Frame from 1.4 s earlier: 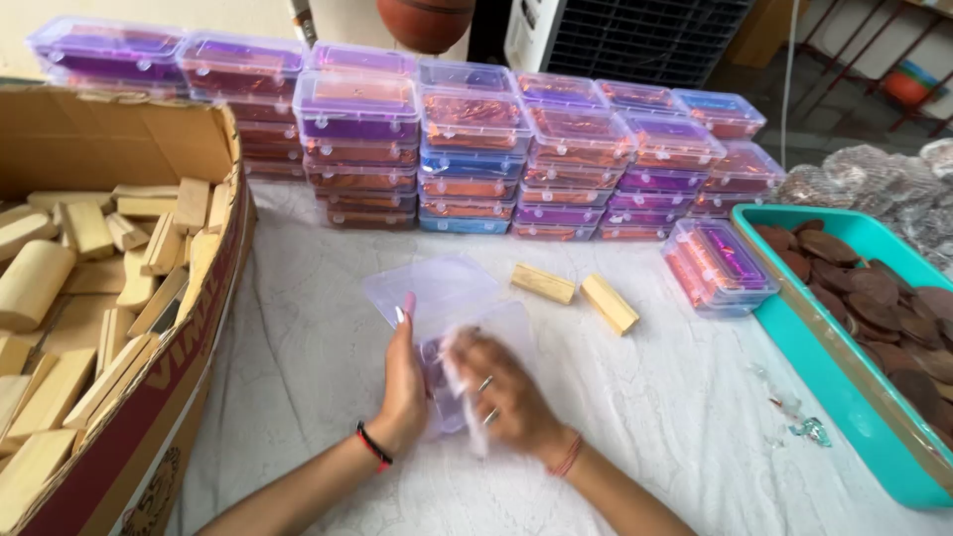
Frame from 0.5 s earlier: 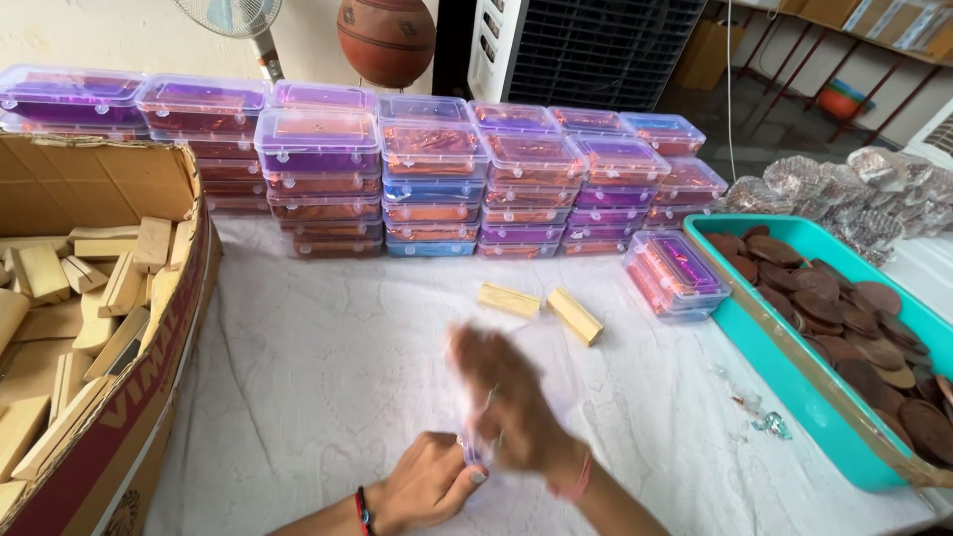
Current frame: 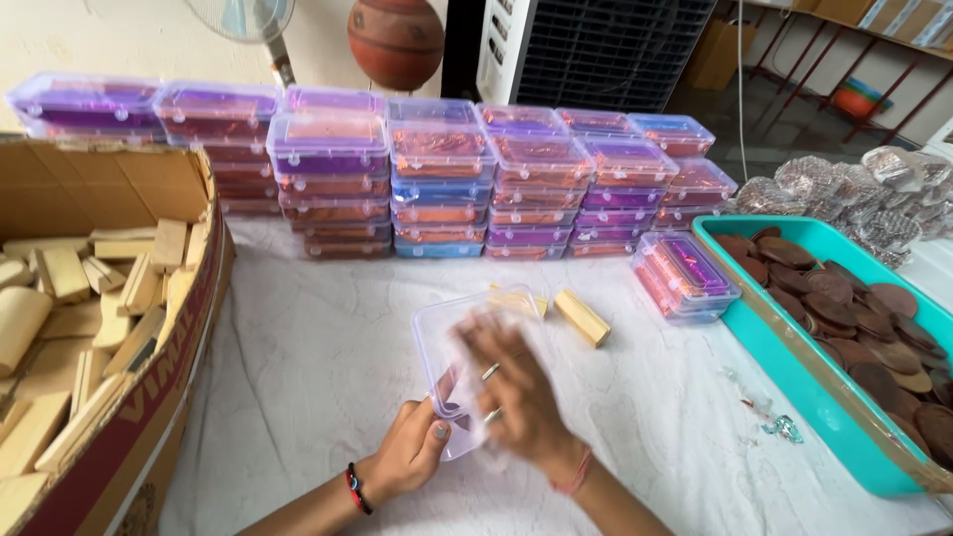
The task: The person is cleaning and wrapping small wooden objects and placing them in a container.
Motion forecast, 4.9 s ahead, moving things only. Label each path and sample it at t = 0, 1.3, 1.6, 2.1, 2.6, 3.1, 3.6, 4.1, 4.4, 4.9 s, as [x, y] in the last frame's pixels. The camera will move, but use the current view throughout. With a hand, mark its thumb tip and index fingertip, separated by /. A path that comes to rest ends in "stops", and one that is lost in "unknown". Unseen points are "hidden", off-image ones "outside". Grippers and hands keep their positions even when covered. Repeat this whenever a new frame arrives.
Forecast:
empty clear plastic hinged box: [474, 365] [454, 354] [400, 311] [398, 306] [435, 314] [428, 333] [457, 366] [448, 343] [442, 350] [445, 356]
white wiping cloth: [474, 384] [521, 352] [503, 372] [501, 367] [515, 357] [451, 382] [475, 356] [499, 332] [383, 333] [390, 309]
left hand: [444, 421]/[455, 369] [378, 328]/[409, 304] [327, 294]/[337, 259] [462, 337]/[421, 280] [402, 326]/[388, 298] [391, 359]/[356, 319] [403, 352]/[409, 331] [392, 340]/[414, 337] [382, 341]/[402, 334] [392, 340]/[412, 330]
right hand: [478, 382]/[464, 323] [546, 343]/[519, 326] [529, 347]/[507, 343] [522, 348]/[505, 352] [524, 346]/[520, 338] [470, 413]/[452, 384] [432, 439]/[398, 419] [500, 338]/[495, 315] [417, 363]/[390, 332] [410, 342]/[398, 307]

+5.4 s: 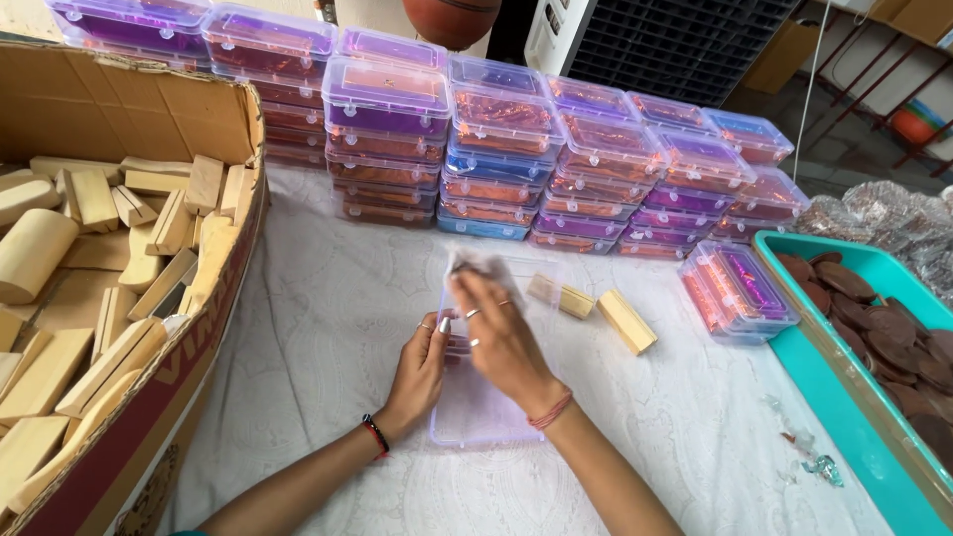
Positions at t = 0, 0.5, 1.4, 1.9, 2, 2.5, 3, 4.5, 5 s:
empty clear plastic hinged box: [494, 348] [500, 351] [496, 353] [493, 355] [493, 352] [495, 354] [507, 369] stops
white wiping cloth: [468, 274] [466, 281] [465, 305] [527, 321] [499, 324] [507, 328] [507, 312] [534, 349] [493, 360]
left hand: [441, 327]/[461, 317] [443, 332]/[459, 319] [435, 326]/[458, 329] [436, 324]/[463, 325] [434, 324]/[460, 326] [436, 325]/[462, 328] [458, 344]/[470, 329] [458, 344]/[474, 338] [455, 340]/[472, 349]
right hand: [480, 317]/[464, 276] [478, 315]/[456, 285] [492, 324]/[449, 303] [513, 362]/[498, 330] [496, 372]/[475, 342] [518, 371]/[492, 348] [507, 347]/[488, 306] [534, 367]/[547, 351] [503, 384]/[498, 361]

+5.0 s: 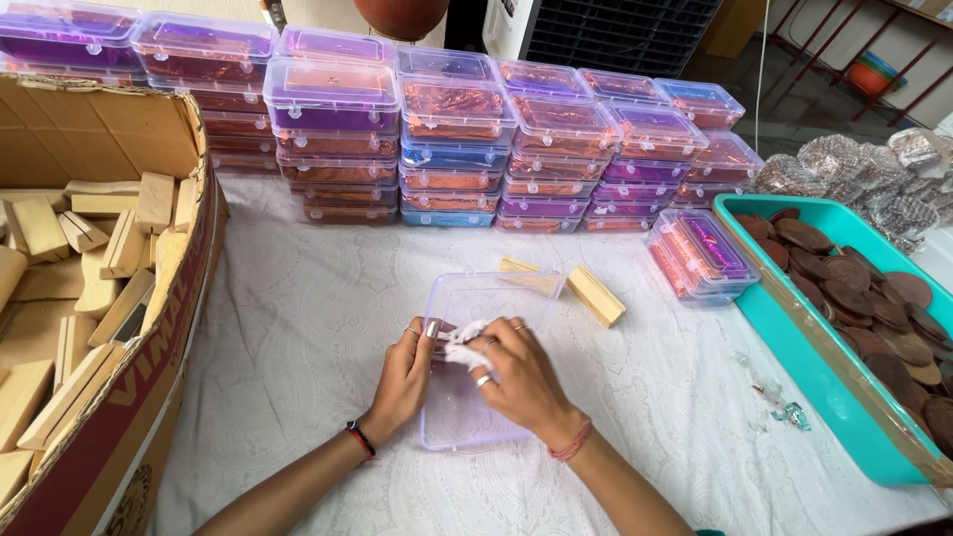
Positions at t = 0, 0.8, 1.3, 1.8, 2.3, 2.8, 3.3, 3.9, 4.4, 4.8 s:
white wiping cloth: [468, 345] [439, 395] [483, 409] [463, 372] [446, 441] [451, 424] [460, 391] [440, 391] [461, 330] [472, 332]
right hand: [479, 368]/[472, 346] [455, 416]/[452, 408] [492, 420]/[491, 431] [479, 383]/[462, 372] [447, 461]/[442, 436] [465, 428]/[440, 418] [488, 400]/[465, 401] [446, 417]/[435, 399] [465, 351]/[451, 319] [482, 359]/[471, 347]

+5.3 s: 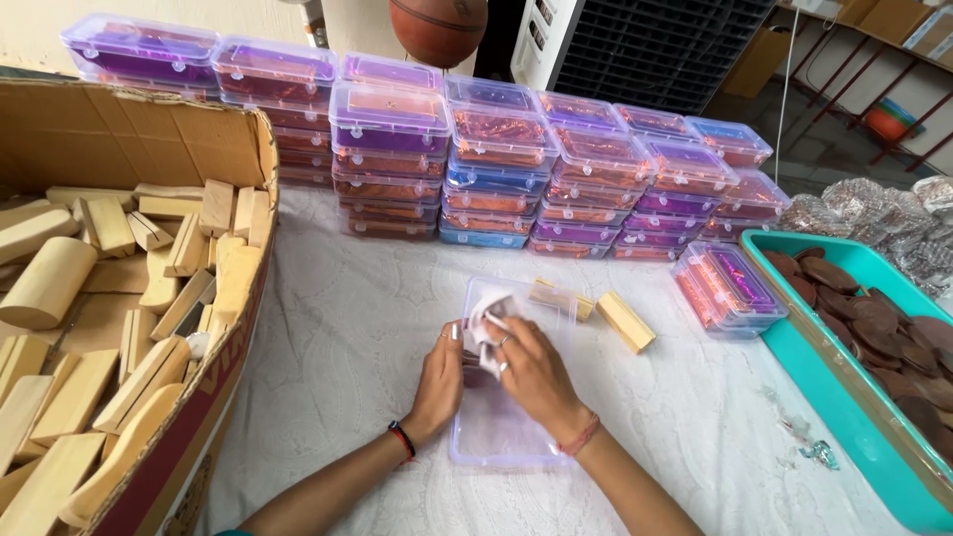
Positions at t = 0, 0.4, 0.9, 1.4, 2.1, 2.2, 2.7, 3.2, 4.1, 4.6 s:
empty clear plastic hinged box: [515, 372] [520, 375] [520, 370] [507, 367] [494, 335] [497, 333] [497, 346] [495, 352] [519, 357] [497, 323]
white wiping cloth: [487, 322] [494, 283] [519, 302] [513, 287] [590, 341] [576, 332] [545, 351] [522, 355] [519, 367] [579, 314]
left hand: [452, 332]/[470, 323] [466, 337]/[481, 334] [461, 334]/[480, 329] [444, 330]/[466, 324] [444, 321]/[461, 318] [443, 318]/[463, 316] [448, 312]/[476, 340] [450, 317]/[476, 329] [469, 333]/[491, 348] [439, 307]/[456, 317]
right hand: [501, 352]/[488, 323] [495, 305]/[475, 279] [521, 303]/[512, 293] [511, 304]/[505, 296] [617, 322]/[611, 309] [593, 329]/[572, 321] [558, 354]/[553, 334] [543, 373]/[523, 342] [559, 352]/[527, 340] [604, 322]/[592, 313]

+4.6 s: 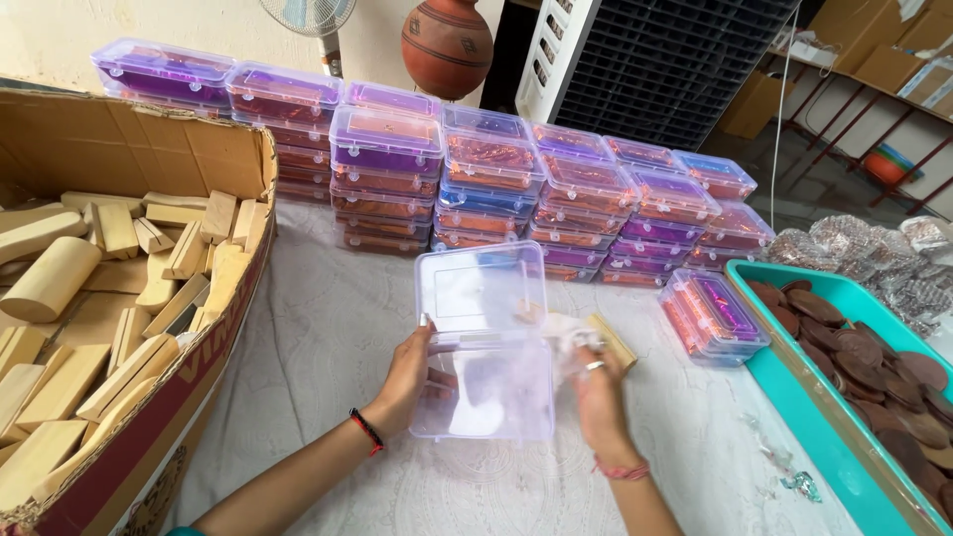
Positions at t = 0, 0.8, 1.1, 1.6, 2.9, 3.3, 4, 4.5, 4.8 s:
empty clear plastic hinged box: [482, 342] [457, 340] [426, 341] stops
white wiping cloth: [561, 337] [575, 398] [519, 414] [277, 468] [207, 461] stops
orange and silver foil sheet: hidden hidden hidden hidden outside outside outside [489, 450] [502, 420]
left hand: [425, 325]/[443, 336] [419, 333]/[382, 312] [503, 461]/[494, 376] [254, 490]/[211, 427] outside unknown
right hand: [584, 344]/[574, 336] [615, 349]/[589, 336] [534, 398]/[522, 377] [441, 520]/[413, 508] unknown

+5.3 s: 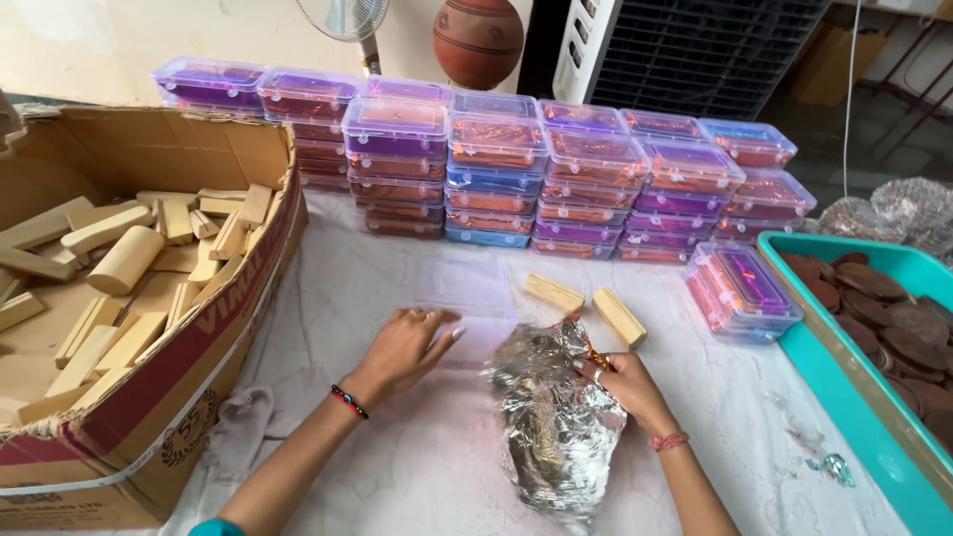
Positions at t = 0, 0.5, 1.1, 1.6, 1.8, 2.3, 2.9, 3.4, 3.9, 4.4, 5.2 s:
empty clear plastic hinged box: [459, 310] [401, 277] [393, 276] stops
orange and silver foil sheet: [554, 420] [569, 417] [533, 416] [523, 398] [515, 414] stops
pale wooden block stack: [618, 317] [618, 317] [618, 317] [626, 307] [619, 320] [545, 341] [520, 355] stops
left hand: [455, 340]/[452, 321] [359, 328]/[361, 323] [553, 416]/[567, 385] [551, 441]/[541, 373] [548, 440]/[537, 373] [548, 441]/[532, 379] [510, 367]/[509, 329] [512, 366]/[513, 334] [514, 366]/[511, 335] [511, 367]/[507, 341] [503, 367]/[503, 335]
right hand: [581, 364]/[576, 367] [577, 370]/[576, 354] [570, 369]/[561, 358] [636, 322]/[642, 308] [619, 336]/[629, 320] [561, 363]/[562, 332] [540, 370]/[539, 347] [550, 365]/[550, 362] [830, 392]/[855, 380] [536, 357]/[534, 332] [527, 377]/[528, 341]

